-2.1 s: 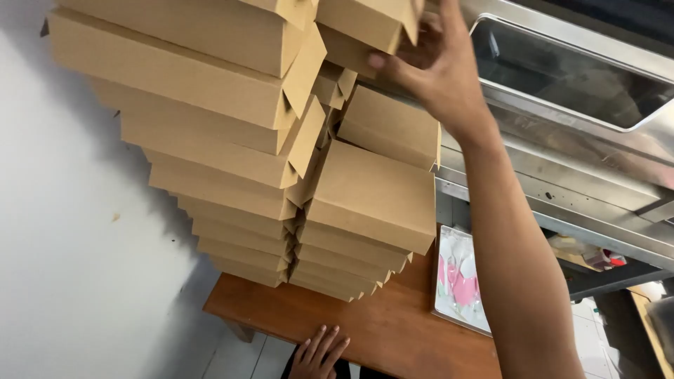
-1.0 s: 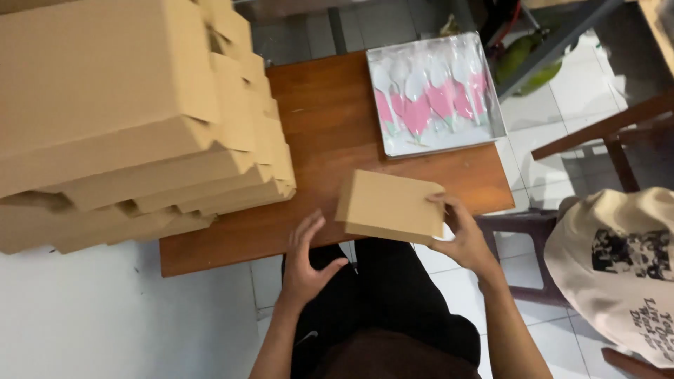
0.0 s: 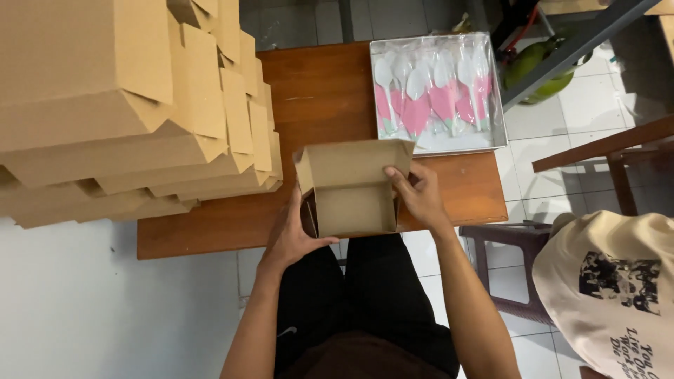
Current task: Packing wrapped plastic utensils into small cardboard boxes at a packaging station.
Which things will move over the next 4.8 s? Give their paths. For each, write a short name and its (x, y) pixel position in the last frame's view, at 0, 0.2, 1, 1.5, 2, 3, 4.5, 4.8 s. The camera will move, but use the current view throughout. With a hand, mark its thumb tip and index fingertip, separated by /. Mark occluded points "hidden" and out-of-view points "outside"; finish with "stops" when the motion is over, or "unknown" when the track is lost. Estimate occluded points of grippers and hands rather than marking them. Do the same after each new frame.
small brown cardboard box: (354, 194) (353, 187) (342, 185) (338, 191) (338, 187) (351, 176) (346, 177) (345, 180)
wrapped white spoon with pink napkin: (464, 102) (464, 102) (464, 102) (464, 102) (464, 102) (464, 102) (411, 148) (366, 170)
left hand: (339, 243)/(297, 176) (339, 244)/(290, 175) (332, 245)/(288, 178) (328, 244)/(293, 174) (330, 243)/(309, 183) (346, 232)/(320, 170) (342, 235)/(298, 162) (338, 236)/(287, 168)
right hand: (387, 172)/(386, 179) (381, 167)/(392, 142) (358, 183)/(355, 158) (353, 187)/(348, 176) (403, 172)/(399, 149) (457, 147)/(460, 140) (395, 162)/(406, 146) (356, 183)/(365, 181)

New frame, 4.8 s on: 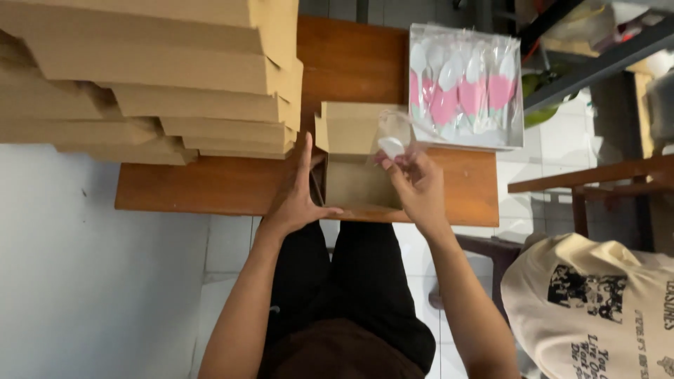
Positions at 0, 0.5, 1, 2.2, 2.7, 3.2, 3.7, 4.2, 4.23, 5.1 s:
wrapped white spoon with pink napkin: (392, 151) (355, 171) (351, 178) (357, 186) stops
left hand: (345, 215)/(306, 136) (343, 217)/(307, 132) (342, 221)/(311, 140) (339, 221)/(327, 147) (344, 216)/(336, 147) (349, 215)/(343, 154) (328, 178)/(310, 143) (326, 171)/(326, 146) (326, 170)/(326, 146) (326, 160)/(320, 146)
right hand: (379, 162)/(388, 162) (364, 186)/(358, 163) (360, 190)/(356, 170) (417, 191)/(421, 176) (407, 182)/(399, 165) (400, 180)/(397, 174) (401, 179)/(397, 174) (399, 171)/(394, 163) (399, 172)/(395, 164) (407, 175)/(415, 160)

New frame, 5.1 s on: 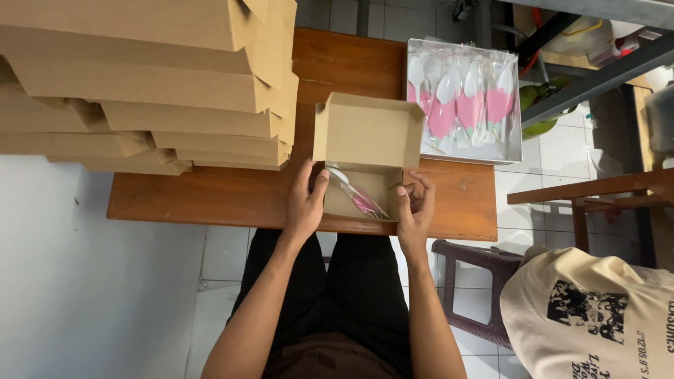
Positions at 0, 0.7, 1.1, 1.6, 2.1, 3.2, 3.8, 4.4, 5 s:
small brown cardboard box: (365, 163) (365, 194) (366, 193) (363, 190) (358, 189) (361, 192) (358, 184) (360, 183) (357, 189)
left hand: (323, 174)/(318, 159) (317, 175)/(328, 154) (333, 211)/(327, 161) (333, 214)/(323, 167) (322, 204)/(312, 167) (310, 198)/(316, 186) (318, 194)/(318, 178) (315, 194)/(317, 185) (309, 200)/(312, 184)
right hand: (405, 190)/(413, 174) (404, 194)/(415, 172) (411, 192)/(411, 176) (419, 198)/(411, 179) (401, 197)/(410, 186) (403, 195)/(413, 186) (385, 224)/(395, 185) (373, 228)/(387, 180) (376, 227)/(383, 189)

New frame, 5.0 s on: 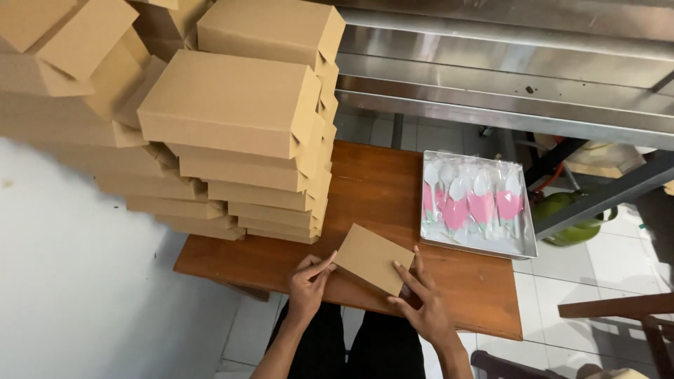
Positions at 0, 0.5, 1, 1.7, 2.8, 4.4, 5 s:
small brown cardboard box: (373, 260) (373, 260) (374, 263) (442, 105) (205, 39) stops
small brown cardboard box: hidden hidden hidden hidden hidden outside (376, 261)
left hand: (331, 266)/(334, 251) (330, 269)/(333, 266) (329, 274)/(330, 271) (329, 269)/(329, 270) (326, 265)/(322, 270) (320, 253)/(315, 262) (337, 285)/(328, 248)
right hand: (390, 300)/(397, 264) (389, 298)/(394, 264) (391, 298)/(397, 268) (477, 190)/(525, 120) (257, 134)/outside (577, 97)/(581, 96) (399, 297)/(407, 266)

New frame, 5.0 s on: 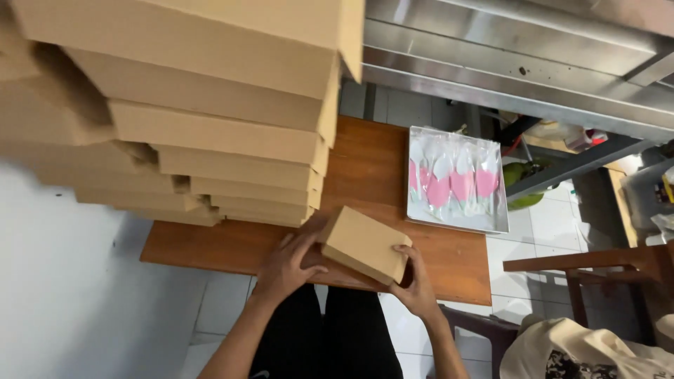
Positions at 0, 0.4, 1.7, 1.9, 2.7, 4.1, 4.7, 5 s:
small brown cardboard box: (365, 245) (360, 253) (367, 228) stops
wrapped white spoon with pink napkin: (439, 186) (439, 186) (439, 186) (439, 186) (441, 184) (379, 246) (359, 239) (355, 237)
left hand: (328, 271)/(317, 234) (332, 273)/(331, 226) (343, 278)/(334, 225) (342, 279)/(334, 223) stops
right hand: (388, 280)/(397, 250) (389, 287)/(388, 255) (399, 219)/(394, 214) (394, 223)/(389, 217) (442, 203)/(447, 206) (392, 264)/(391, 251) (361, 251)/(361, 242) (361, 249)/(359, 237)

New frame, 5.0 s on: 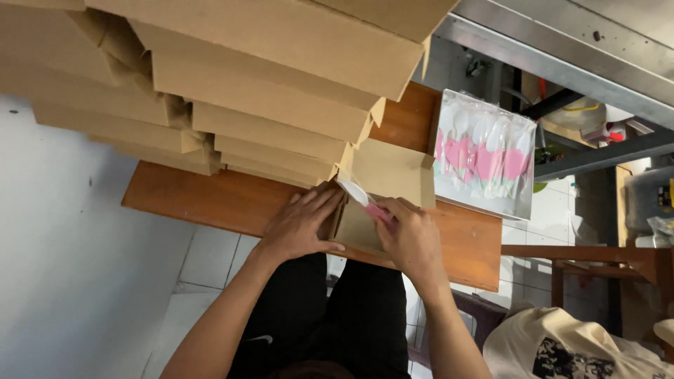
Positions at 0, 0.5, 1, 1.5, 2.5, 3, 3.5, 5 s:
small brown cardboard box: (381, 202) (382, 200) (384, 199) (384, 199) (389, 199) (390, 204) (390, 202) (389, 214)
wrapped white spoon with pink napkin: (371, 207) (373, 217) (361, 220) (380, 231) stops
left hand: (347, 252)/(345, 191) (345, 254)/(346, 190) (345, 255)/(346, 191) (346, 254)/(346, 191) (352, 265)/(357, 190) (356, 216)/(369, 197) (347, 189)/(342, 199) (345, 190)/(362, 174)
right hand: (377, 221)/(377, 208) (380, 234)/(381, 223) (369, 234)/(370, 223) (445, 246)/(448, 247) (416, 238)/(415, 216) (419, 223)/(417, 218) (419, 224)/(420, 219) (429, 214)/(432, 200)

